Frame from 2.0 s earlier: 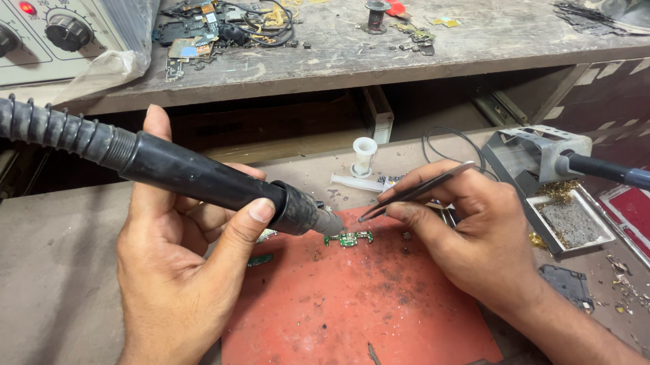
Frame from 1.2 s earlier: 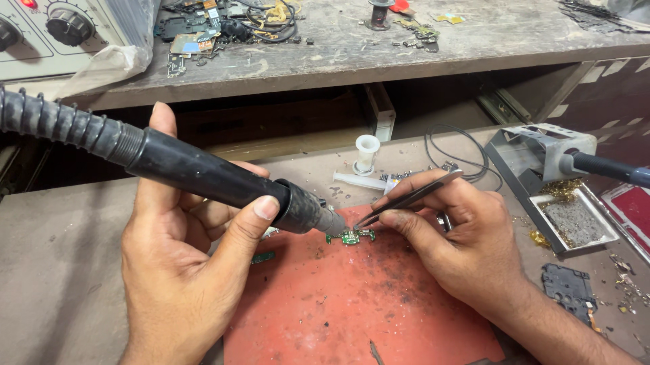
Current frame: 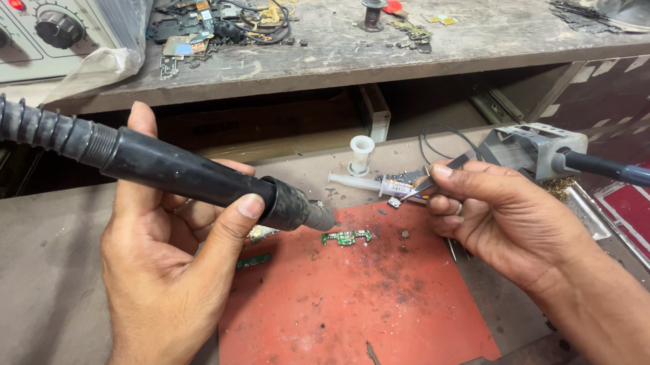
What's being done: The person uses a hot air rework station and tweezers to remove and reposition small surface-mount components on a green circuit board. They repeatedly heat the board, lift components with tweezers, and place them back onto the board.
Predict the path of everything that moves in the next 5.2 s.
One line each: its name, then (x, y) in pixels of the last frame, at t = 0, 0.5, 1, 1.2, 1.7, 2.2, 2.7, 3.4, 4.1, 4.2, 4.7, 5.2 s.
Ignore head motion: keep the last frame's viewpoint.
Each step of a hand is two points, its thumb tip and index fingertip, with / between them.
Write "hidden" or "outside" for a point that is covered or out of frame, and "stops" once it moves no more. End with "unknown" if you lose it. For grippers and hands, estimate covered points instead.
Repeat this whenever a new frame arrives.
black tweezers: (435, 177) (415, 178) (416, 188) (418, 189) (412, 192) (410, 190) (412, 186) (410, 190) (411, 189) (411, 189) (408, 192) (418, 188)
right hand: (448, 169)/(452, 179) (401, 191)/(398, 178) (395, 204)/(404, 194) (393, 205)/(405, 196) (418, 206)/(396, 197) (429, 206)/(398, 202) (405, 199)/(398, 194) (415, 204)/(398, 199) (401, 204)/(396, 191) (404, 202)/(395, 194) (403, 208)/(395, 198) (404, 204)/(401, 192)

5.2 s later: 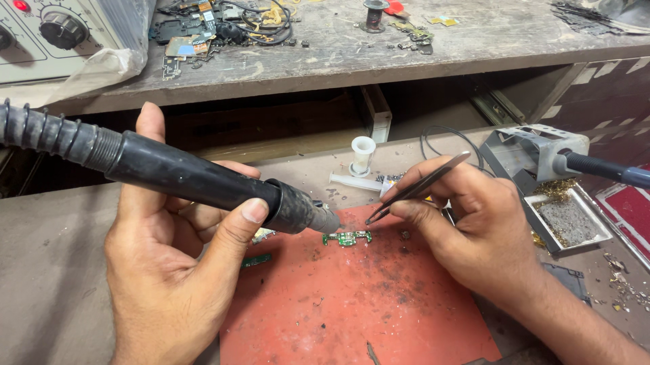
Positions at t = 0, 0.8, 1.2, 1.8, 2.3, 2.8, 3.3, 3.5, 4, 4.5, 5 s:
black hot air gun handpiece: (188, 174) (195, 172) (193, 172) (205, 169) (203, 166) (199, 165) stops
black tweezers: (418, 187) (404, 184) (398, 184) (405, 185) stops
tiny surface-mount component: (368, 222) (356, 226) (351, 228) (355, 224) stops
left hand: (252, 208)/(153, 115) (258, 201)/(155, 111) (254, 202)/(150, 119) (262, 201)/(174, 120) (261, 200)/(172, 118) (258, 196)/(173, 116) (257, 192)/(177, 115) (258, 193)/(177, 115) stops
right hand: (404, 203)/(401, 191) (392, 203)/(389, 183) (389, 203)/(390, 181) (391, 203)/(393, 184) (394, 202)/(395, 187) (393, 203)/(394, 188) (389, 207)/(391, 191) stops

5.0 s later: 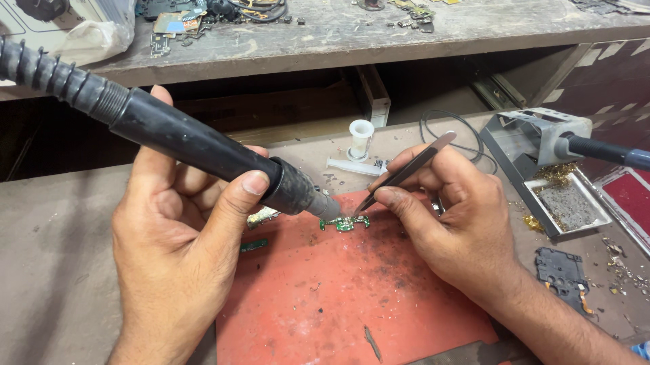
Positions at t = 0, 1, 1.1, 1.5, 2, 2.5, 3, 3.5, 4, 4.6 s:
black hot air gun handpiece: (187, 140) (180, 140) (180, 140) (178, 141) (179, 141) (180, 141) (197, 143) stops
left hand: (254, 179)/(170, 93) (249, 177)/(165, 92) (248, 177)/(162, 92) (248, 177)/(158, 92) (248, 176)/(157, 91) (248, 176)/(157, 91) (260, 181)/(171, 92) stops

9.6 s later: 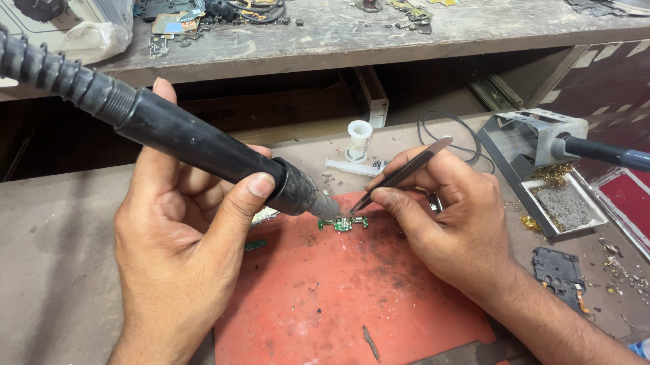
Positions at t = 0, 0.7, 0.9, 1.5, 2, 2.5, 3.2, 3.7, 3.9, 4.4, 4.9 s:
black hot air gun handpiece: (191, 141) (199, 143) (198, 143) (179, 137) stops
black tweezers: (402, 172) (409, 166) (409, 165) (391, 177) stops
left hand: (259, 180)/(164, 89) (266, 180)/(170, 87) (263, 182)/(170, 93) (249, 172)/(149, 80) (248, 174)/(151, 85) stops
right hand: (385, 190)/(390, 176) (394, 183)/(396, 169) (394, 182)/(398, 168) (379, 196)/(381, 181) (377, 198)/(379, 183) (376, 198)/(378, 183) (378, 197)/(380, 178) (378, 197)/(378, 181) stops

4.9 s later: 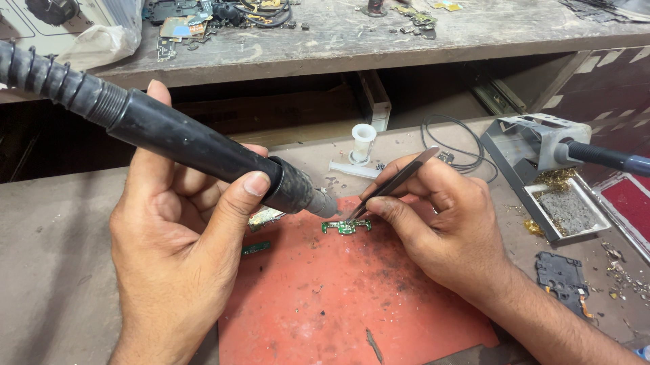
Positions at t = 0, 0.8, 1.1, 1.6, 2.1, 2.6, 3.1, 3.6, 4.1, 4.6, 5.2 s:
black hot air gun handpiece: (185, 141) (185, 140) (186, 142) (184, 140) (186, 142) (187, 141) (190, 143) (159, 133) (132, 131) (137, 132) (148, 134)
black tweezers: (393, 182) (396, 180) (416, 165) (399, 178) (394, 182) (394, 182) (393, 183) (400, 176) (374, 178) (340, 193) (403, 171)
tiny surface-mount component: (347, 220) (348, 219) (362, 203) (350, 215) (348, 220) (349, 220) (350, 220) (330, 219) (308, 219) (307, 219) (355, 211)
left hand: (255, 177)/(160, 87) (255, 177)/(160, 88) (255, 178)/(162, 88) (254, 178)/(161, 88) (255, 178)/(162, 88) (257, 180)/(161, 89) (258, 181)/(165, 90) (235, 170)/(125, 86) (215, 163)/(95, 87) (217, 161)/(98, 83) (228, 164)/(112, 82)
right hand: (379, 199)/(382, 186) (383, 197)/(383, 184) (401, 181)/(404, 167) (386, 196)/(386, 181) (380, 200)/(382, 186) (380, 200)/(383, 185) (377, 200)/(381, 188) (384, 194)/(384, 179) (355, 199)/(355, 180) (323, 213)/(327, 198) (385, 190)/(389, 175)

